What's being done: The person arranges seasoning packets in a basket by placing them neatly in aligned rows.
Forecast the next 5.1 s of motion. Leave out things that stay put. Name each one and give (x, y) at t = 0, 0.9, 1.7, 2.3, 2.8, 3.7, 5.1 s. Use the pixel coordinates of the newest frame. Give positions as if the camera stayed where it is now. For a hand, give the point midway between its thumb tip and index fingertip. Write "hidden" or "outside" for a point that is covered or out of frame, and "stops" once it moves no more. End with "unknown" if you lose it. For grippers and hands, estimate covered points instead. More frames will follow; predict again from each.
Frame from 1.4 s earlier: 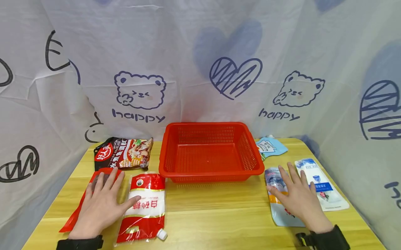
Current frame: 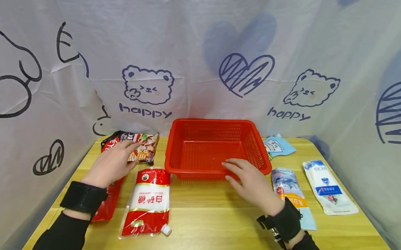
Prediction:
black and red fish seasoning packet: (133, 146) (133, 146) (130, 145) (131, 145) (130, 143) (131, 137) (175, 139)
left hand: (141, 152) (148, 150) (150, 151) (150, 150) (149, 143) (148, 132) (186, 145)
right hand: (222, 168) (217, 170) (217, 170) (217, 171) (217, 170) (217, 170) (214, 164)

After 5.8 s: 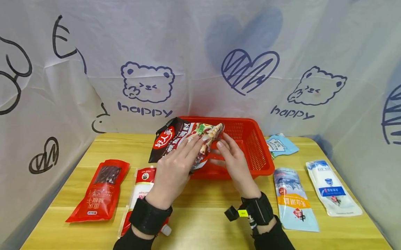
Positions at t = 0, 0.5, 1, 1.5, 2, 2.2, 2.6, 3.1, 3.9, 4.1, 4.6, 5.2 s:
black and red fish seasoning packet: (185, 141) (193, 145) (197, 143) (211, 134) (208, 133) (204, 134) (198, 135) (196, 133) (199, 137) (203, 139) (210, 138) (214, 136)
left hand: (197, 145) (208, 152) (206, 155) (185, 142) (187, 149) (188, 149) (188, 142) (184, 141) (182, 141) (184, 142) stops
right hand: (218, 136) (217, 138) (222, 138) (235, 133) (236, 133) (232, 134) (223, 137) (223, 136) (223, 140) (221, 142) (224, 141) (226, 138)

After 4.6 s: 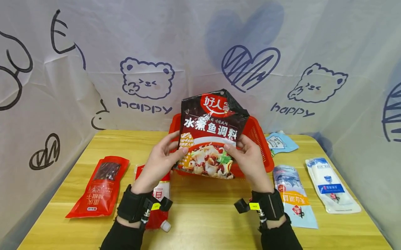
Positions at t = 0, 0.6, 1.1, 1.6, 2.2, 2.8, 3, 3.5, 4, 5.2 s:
black and red fish seasoning packet: (210, 135) (214, 133) (210, 139) (215, 142) (237, 119) (253, 118) (254, 123) (255, 132) (256, 136) (256, 138)
left hand: (184, 139) (185, 140) (178, 139) (182, 138) (189, 144) (195, 165) stops
right hand: (224, 138) (226, 136) (229, 135) (236, 136) (251, 118) (261, 116) (262, 119) (263, 126) (263, 132) (267, 130)

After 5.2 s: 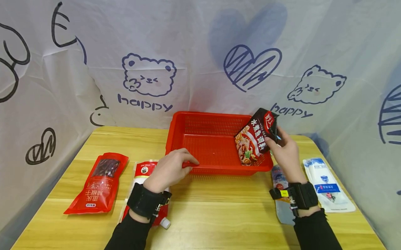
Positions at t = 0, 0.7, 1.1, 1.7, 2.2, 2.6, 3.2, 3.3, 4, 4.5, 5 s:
red and white spouted sugar pouch: (150, 192) (150, 192) (150, 192) (150, 192) (150, 192) (152, 193) (148, 190) (147, 188) (140, 175) (150, 168) (174, 163)
left hand: (194, 165) (192, 164) (180, 157) (143, 159) (142, 169) (144, 170) (141, 162) (139, 161) (125, 147) (132, 136) (156, 133)
right hand: (267, 130) (265, 144) (263, 149) stops

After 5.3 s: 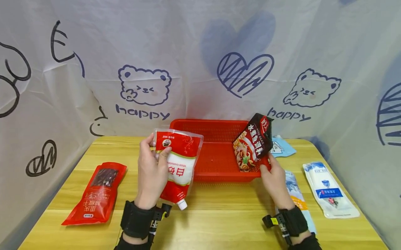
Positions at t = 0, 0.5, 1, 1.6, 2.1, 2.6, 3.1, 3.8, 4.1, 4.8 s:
red and white spouted sugar pouch: (172, 167) (183, 172) (190, 177) (192, 179) (197, 170) (201, 156) (198, 155) (202, 162) (203, 167) (203, 171)
left hand: (164, 140) (178, 144) (190, 149) (195, 153) (189, 150) (175, 144) (180, 148) (184, 150) (189, 156) (192, 158)
right hand: (262, 153) (263, 142) (216, 149) (206, 154) (214, 146) (231, 137) (229, 137) (226, 137) (215, 151) (210, 163)

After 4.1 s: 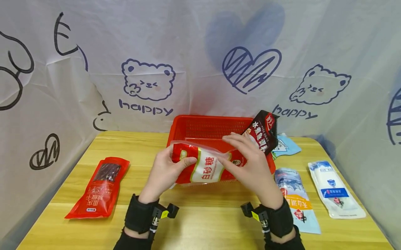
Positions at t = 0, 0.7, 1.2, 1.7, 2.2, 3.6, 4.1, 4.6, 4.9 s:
red and white spouted sugar pouch: (207, 165) (207, 168) (207, 159) (206, 149) (205, 148) (206, 171) (206, 165) (207, 159) (209, 159)
left hand: (193, 152) (195, 155) (187, 145) (186, 145) (187, 146) (193, 155) (194, 154) (198, 157) (197, 156)
right hand: (219, 148) (214, 160) (217, 151) (220, 145) (219, 145) (216, 151) (218, 148) (223, 142) (225, 142)

